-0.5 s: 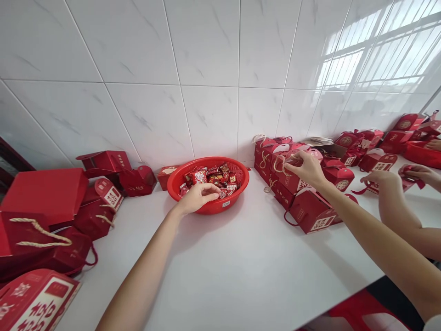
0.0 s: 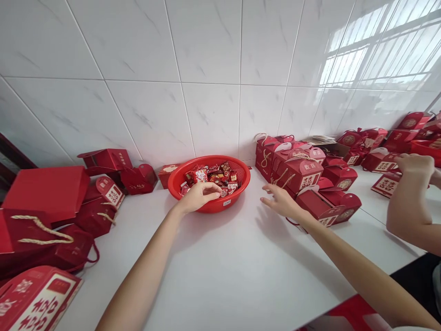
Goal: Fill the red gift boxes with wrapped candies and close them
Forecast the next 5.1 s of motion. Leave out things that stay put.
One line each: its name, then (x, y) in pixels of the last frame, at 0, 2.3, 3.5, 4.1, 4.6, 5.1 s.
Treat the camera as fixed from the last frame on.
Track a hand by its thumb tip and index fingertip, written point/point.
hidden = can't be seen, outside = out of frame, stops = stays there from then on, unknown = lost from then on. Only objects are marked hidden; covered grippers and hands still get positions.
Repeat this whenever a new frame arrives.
red gift box with rounded flaps and gold rope handles: (26, 232) (185, 242) (217, 247) (217, 252) stops
right hand: (264, 196)/(262, 190) (210, 221)/(200, 218) (235, 243)/(235, 220) (231, 204)/(233, 199) (224, 204)/(217, 190) (222, 193)/(218, 189)

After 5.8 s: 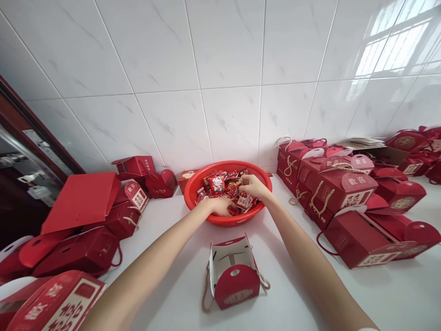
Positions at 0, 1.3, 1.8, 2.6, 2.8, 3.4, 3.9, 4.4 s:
right hand: (240, 190)/(241, 187) (239, 183)/(245, 178) (244, 180)/(248, 177) (238, 182)/(245, 180) (238, 182)/(246, 180) (234, 188)/(238, 180) (237, 186)/(239, 181) (237, 183)/(241, 180)

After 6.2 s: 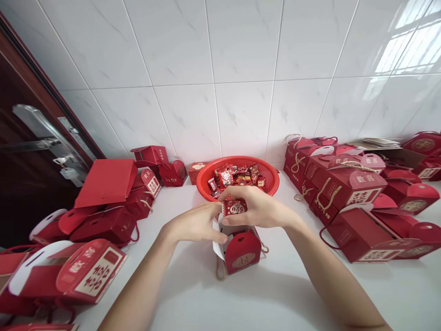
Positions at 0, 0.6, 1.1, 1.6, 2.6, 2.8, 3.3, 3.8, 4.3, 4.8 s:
red gift box with rounded flaps and gold rope handles: (239, 246) (240, 248) (240, 246) (240, 246) (239, 246) (240, 248) (236, 251) (224, 252) (221, 250) (219, 248)
handful of red wrapped candies: (235, 208) (242, 245) (242, 245) hidden hidden hidden hidden hidden hidden hidden
left hand: (228, 241)/(227, 229) (241, 263)/(234, 220) (234, 263)/(235, 215) (233, 235)/(248, 214) (234, 245)/(243, 222) (233, 246)/(241, 224) (226, 243)/(227, 227) (213, 238)/(216, 228) (208, 234)/(213, 223) (204, 227)/(203, 214)
right hand: (226, 221)/(220, 206) (235, 242)/(219, 218) (259, 232)/(259, 218) (235, 260)/(260, 245) (244, 256)/(237, 226) (246, 253)/(236, 225) (255, 233)/(240, 226) (249, 232)/(234, 223) (253, 230)/(246, 227) (245, 238)/(243, 231)

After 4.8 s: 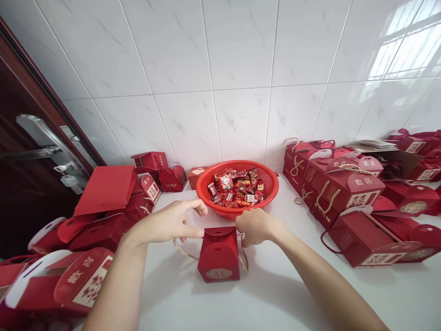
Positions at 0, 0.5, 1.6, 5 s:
red gift box with rounded flaps and gold rope handles: (220, 255) (219, 255) (249, 235) (406, 194)
left hand: (204, 233)/(203, 221) (203, 233)/(208, 214) (227, 234)/(236, 180) unknown
right hand: (246, 244)/(243, 237) (239, 235)/(243, 233) (245, 198)/(239, 194) (248, 215)/(247, 222)

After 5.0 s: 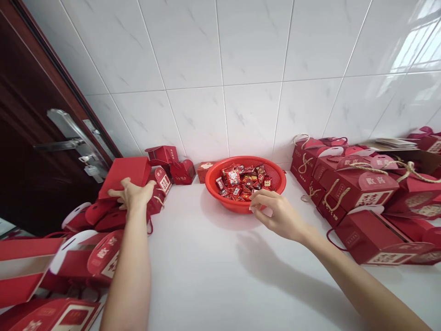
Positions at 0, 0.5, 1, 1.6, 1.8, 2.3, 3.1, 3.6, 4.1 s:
plain red gift box with oblong window: hidden (109, 169) (212, 185) (243, 213) (242, 218) (249, 245) (248, 230) stops
right hand: (255, 207)/(254, 214) (255, 207)/(252, 213) (249, 216)/(248, 195) (265, 196)/(263, 205) (264, 190)/(268, 202) (258, 210)/(267, 216) (260, 170)/(259, 171) (257, 175)/(257, 174) (258, 172)/(257, 171)

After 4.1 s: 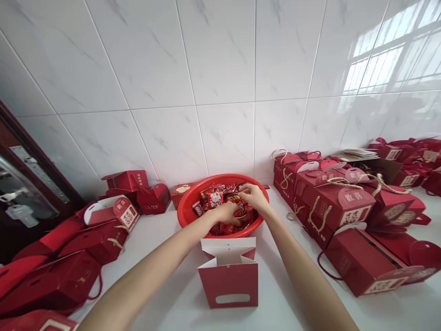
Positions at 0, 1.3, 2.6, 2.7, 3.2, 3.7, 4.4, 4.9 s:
right hand: (239, 195)/(238, 193) (239, 192)/(239, 187) (241, 191)/(243, 191) (241, 191)/(243, 190) (243, 185)/(244, 187) stops

